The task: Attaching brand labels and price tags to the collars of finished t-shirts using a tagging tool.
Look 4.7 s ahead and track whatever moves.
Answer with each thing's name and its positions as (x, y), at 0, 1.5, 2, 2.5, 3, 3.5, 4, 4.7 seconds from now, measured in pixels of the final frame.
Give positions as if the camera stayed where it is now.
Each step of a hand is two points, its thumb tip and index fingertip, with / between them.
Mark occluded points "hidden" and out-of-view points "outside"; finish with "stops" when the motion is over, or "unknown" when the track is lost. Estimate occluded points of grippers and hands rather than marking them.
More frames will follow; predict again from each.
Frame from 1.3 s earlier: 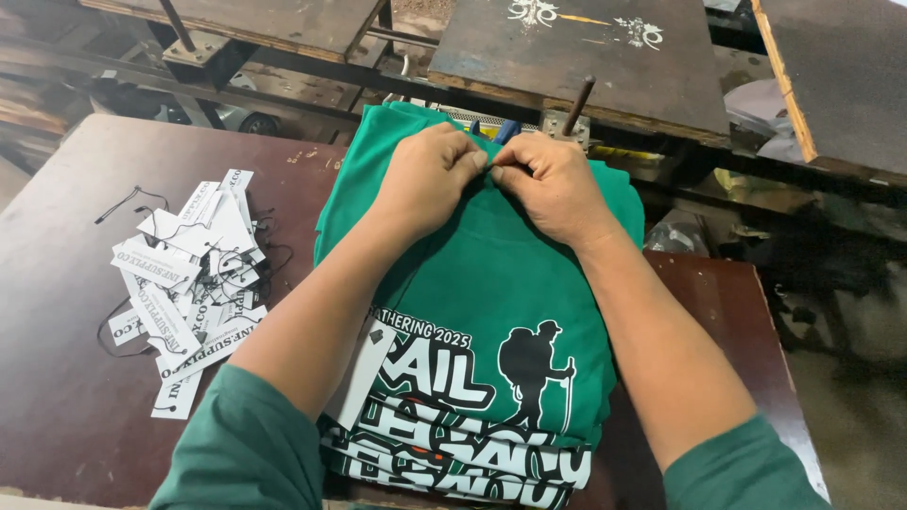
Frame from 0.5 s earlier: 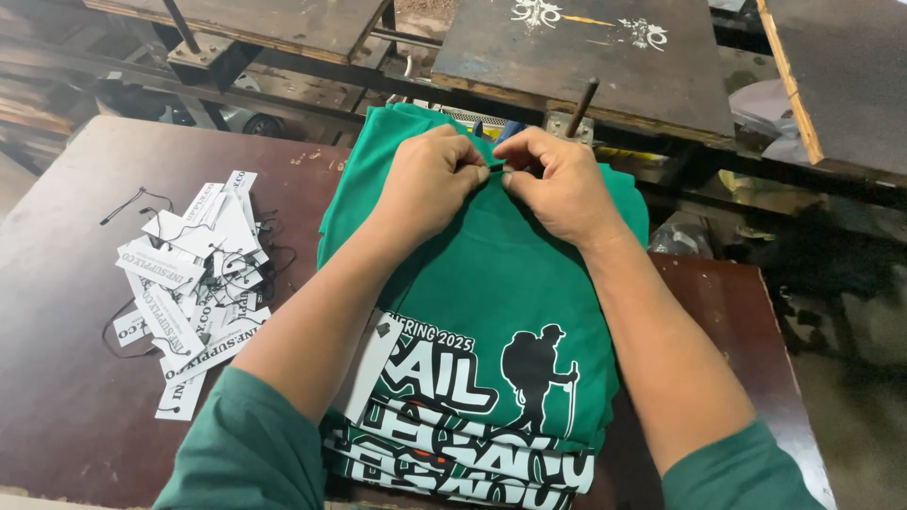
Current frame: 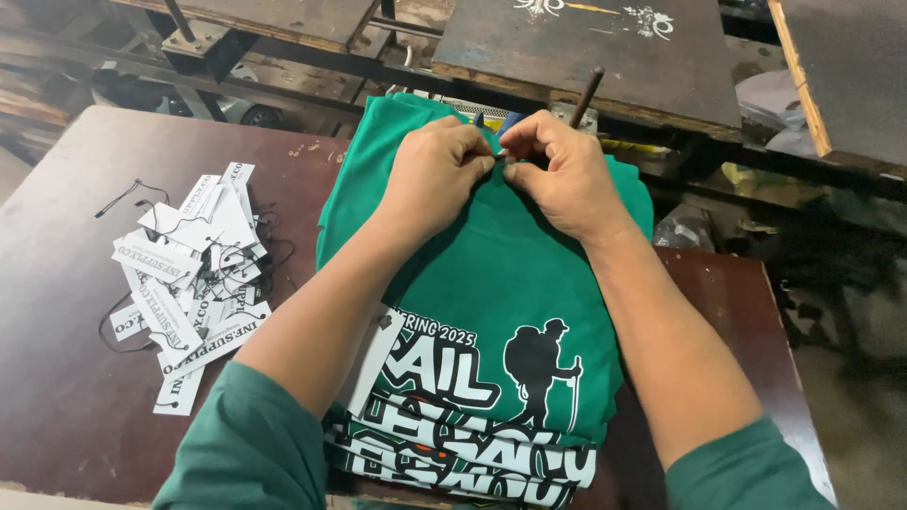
right hand: (504, 169)/(499, 142) (505, 170)/(503, 142) (503, 172)/(505, 146) (503, 171)/(505, 148) (495, 167)/(514, 162) stops

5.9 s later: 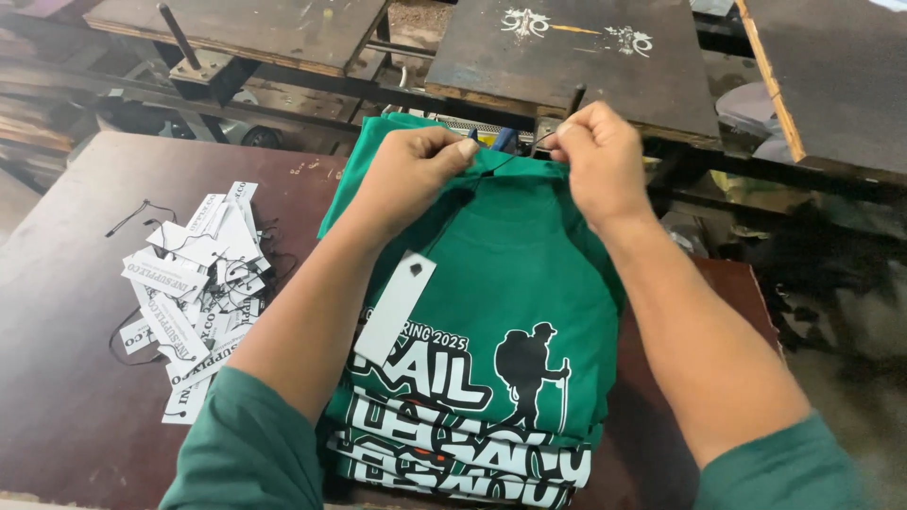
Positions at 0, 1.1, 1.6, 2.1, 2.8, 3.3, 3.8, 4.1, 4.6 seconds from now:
folded green printed t-shirt: (475, 283) (479, 278) (460, 255) (490, 263) (502, 274) (717, 307) (652, 354) (642, 359) (642, 359)
white hang tag with black string: (395, 307) (475, 203) (475, 203) (486, 193) (566, 222) (815, 292) (694, 327) (685, 328) (685, 328)
left hand: (466, 150)/(473, 154) (529, 382)/(528, 380) (499, 429)/(483, 443) (407, 291)/(432, 268) (470, 333)/(491, 319) (604, 332)/(627, 320) (608, 363)/(629, 352) (679, 446)/(614, 395) (752, 498)/(702, 417)
right hand: (562, 131)/(552, 140) (647, 256)/(640, 251) (542, 302)/(530, 291) (620, 400)/(598, 396) (582, 313)/(575, 214) (856, 339)/(819, 271) (680, 350)/(679, 313) (680, 353)/(687, 309) (668, 346)/(676, 312)

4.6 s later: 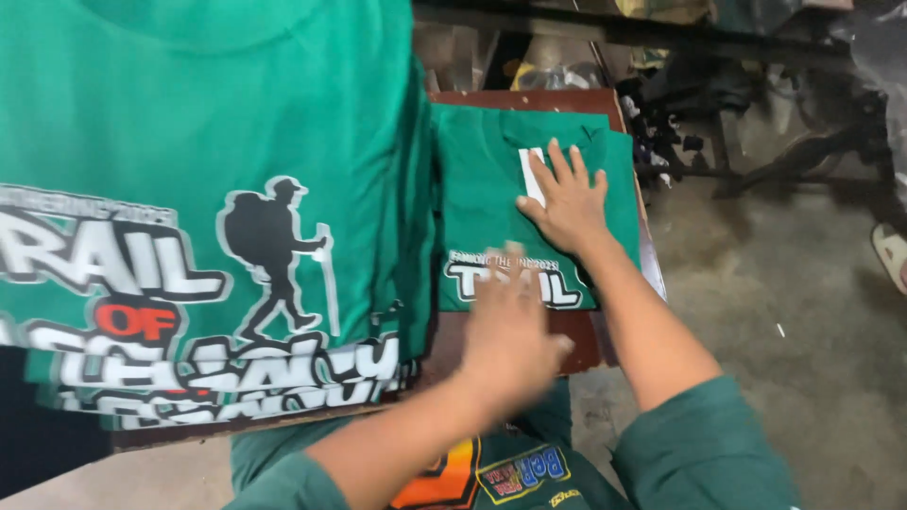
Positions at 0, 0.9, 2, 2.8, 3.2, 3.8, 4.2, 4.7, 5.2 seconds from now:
left hand: (572, 341)/(533, 270) outside outside outside outside outside outside outside outside
right hand: (520, 198)/(530, 157) outside outside outside outside outside outside outside (32, 24)/outside

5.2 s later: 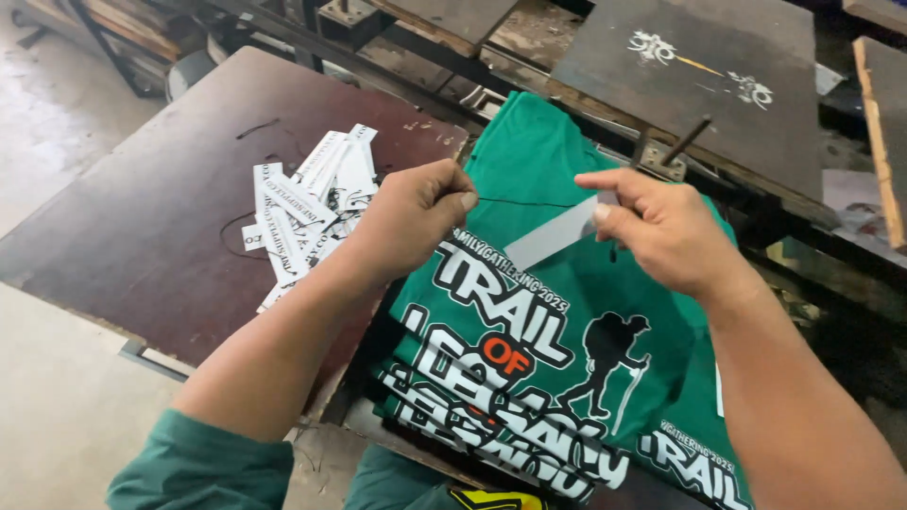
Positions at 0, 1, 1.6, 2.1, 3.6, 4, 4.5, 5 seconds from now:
white hang tag with black string: (557, 234) (565, 288) (559, 286) (558, 288) (549, 297) (550, 295) stops
left hand: (468, 196)/(473, 201) (619, 171)/(626, 161) (611, 186)/(615, 176) (599, 195)/(604, 192) (614, 171)/(608, 169) (615, 163)/(610, 162) (617, 160)/(613, 157) (622, 159)/(617, 157)
right hand: (602, 212)/(579, 185) (596, 195)/(594, 190) (629, 162)/(631, 183) (613, 180)/(621, 198) (640, 172)/(625, 171) (633, 173)/(630, 152) (646, 163)/(648, 146) (649, 160)/(658, 145)

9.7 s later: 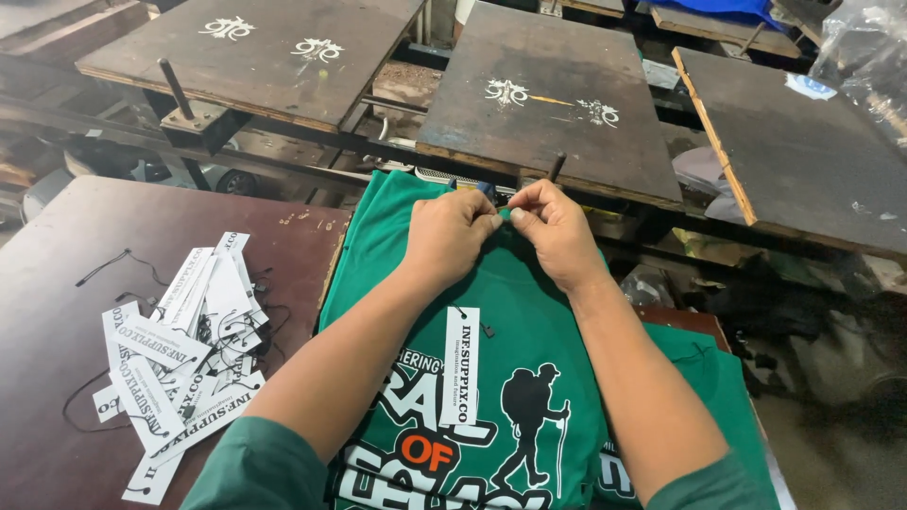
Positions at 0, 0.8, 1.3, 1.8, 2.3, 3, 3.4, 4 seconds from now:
right hand: (513, 212)/(511, 202) (498, 223)/(497, 226) (502, 219)/(499, 224) (496, 222)/(497, 225) (497, 227)/(499, 213) (500, 225)/(502, 222) (504, 226)/(510, 212) (501, 232)/(509, 206)

